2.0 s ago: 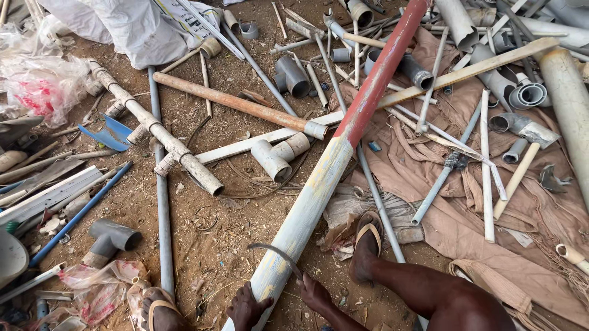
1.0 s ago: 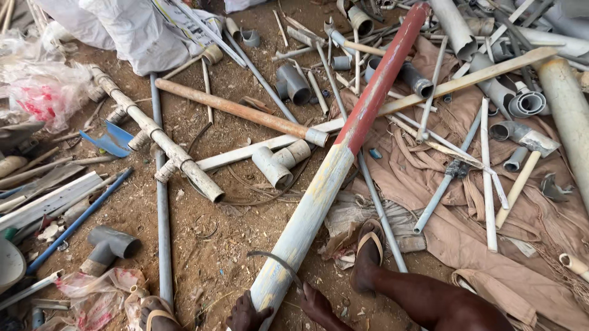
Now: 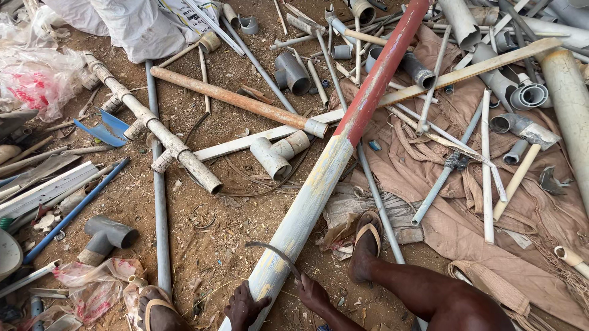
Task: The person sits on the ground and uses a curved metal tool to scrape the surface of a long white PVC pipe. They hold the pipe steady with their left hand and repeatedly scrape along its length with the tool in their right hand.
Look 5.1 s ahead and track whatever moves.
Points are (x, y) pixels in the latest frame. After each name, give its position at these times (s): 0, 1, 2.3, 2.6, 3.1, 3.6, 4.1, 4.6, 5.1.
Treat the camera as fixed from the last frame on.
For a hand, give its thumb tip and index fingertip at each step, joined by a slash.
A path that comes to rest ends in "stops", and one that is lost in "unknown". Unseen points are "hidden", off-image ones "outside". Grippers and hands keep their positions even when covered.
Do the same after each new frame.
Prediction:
long white PVC pipe with red end: (329, 165) (331, 165) (330, 162) (330, 159) (328, 155) (309, 200) (298, 210) (312, 201) (312, 199)
curved metal sickle: (280, 253) (282, 254) (285, 249) (285, 246) (286, 243) (286, 241) (286, 237) (302, 205) (302, 209)
left hand: (272, 299)/(244, 282) (274, 300)/(246, 282) (278, 291)/(250, 275) (280, 294)/(253, 276) (280, 290)/(252, 272) (276, 291)/(251, 270) (278, 287)/(252, 268) (282, 291)/(256, 269) (286, 291)/(257, 273)
right hand: (294, 279)/(299, 277) (296, 279)/(300, 279) (299, 272)/(304, 274) (301, 274)/(303, 271) (300, 266)/(305, 267) (305, 275)/(308, 278) (305, 271)/(306, 271) (317, 237)/(318, 239) (319, 237)/(328, 229)

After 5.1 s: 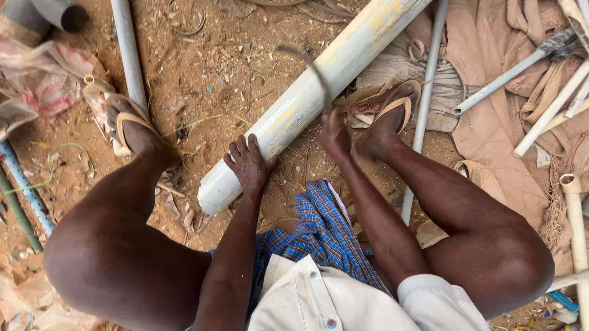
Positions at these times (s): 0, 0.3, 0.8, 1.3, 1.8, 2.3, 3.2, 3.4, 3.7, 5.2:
long white PVC pipe with red end: (339, 64) (340, 61) (339, 59) (339, 62) (337, 63) (333, 68) (338, 64) (349, 68) (364, 69) (323, 87)
curved metal sickle: (318, 74) (286, 105) (288, 103) (290, 103) (293, 103) (291, 106) (292, 104) (337, 71) (300, 110) (315, 85)
left hand: (277, 161)/(249, 135) (277, 160)/(251, 137) (278, 160)/(250, 137) (280, 159)/(255, 139) (279, 161)/(254, 141) (280, 161)/(253, 140) (281, 159)/(255, 136) (279, 160)/(254, 138) (281, 163)/(259, 141) (248, 157)/(227, 152)
right hand: (328, 113)/(340, 107) (307, 139)/(312, 131) (307, 131)/(315, 130) (313, 136)/(319, 136) (315, 132)/(320, 131) (314, 128)/(320, 129) (313, 132)/(320, 132) (346, 115)/(347, 114) (320, 143)/(326, 140) (329, 123)/(335, 123)

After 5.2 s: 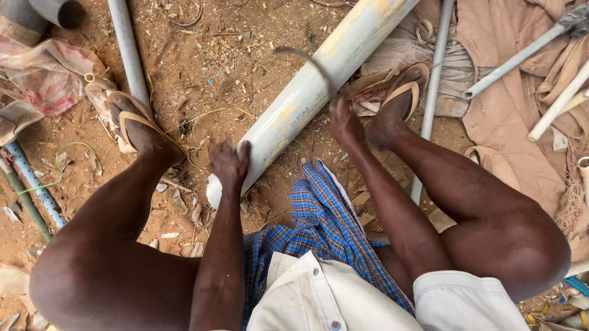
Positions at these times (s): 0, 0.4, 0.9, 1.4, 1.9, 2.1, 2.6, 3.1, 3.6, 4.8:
long white PVC pipe with red end: (327, 69) (329, 72) (320, 77) (316, 80) (307, 86) stops
curved metal sickle: (318, 67) (331, 68) (331, 62) (323, 66) (310, 75) (301, 103) (302, 95) (307, 94) (305, 101) (295, 107)
left hand: (249, 143)/(228, 138) (231, 150)/(211, 155) (285, 135)/(260, 117) (282, 129)/(258, 114) (281, 87)/(262, 64) (296, 72)/(289, 60) (291, 78)/(285, 72) (295, 82)/(289, 77) (292, 88)/(287, 82) (282, 88)/(281, 92)
right hand: (333, 107)/(339, 107) (341, 105)/(347, 103) (341, 107)/(346, 106) (331, 110)/(337, 105) (326, 115)/(331, 111) (317, 132)/(322, 124) (316, 127)/(323, 124) (321, 127)/(325, 126) (319, 134)/(324, 134) (318, 135)/(319, 132)

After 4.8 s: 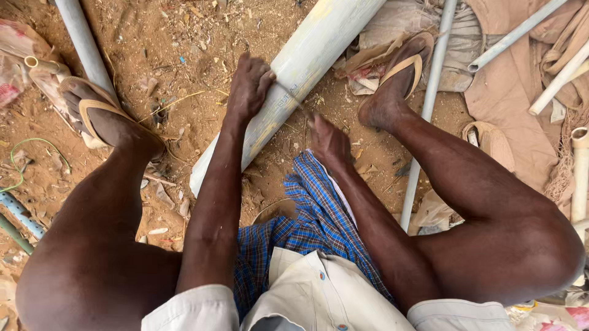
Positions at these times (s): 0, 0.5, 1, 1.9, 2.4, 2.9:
curved metal sickle: (287, 92) (287, 104) (292, 88) (284, 106) (277, 107) (301, 88)
left hand: (272, 72)/(271, 77) (272, 87)/(267, 83) (277, 70)/(275, 73) (266, 88)/(263, 89) (262, 86)/(261, 87) (285, 70)/(281, 71)
right hand: (314, 122)/(315, 118) (308, 135)/(312, 128) (314, 120)/(317, 112) (303, 134)/(307, 131) (299, 133)/(302, 134) (315, 119)/(318, 125)

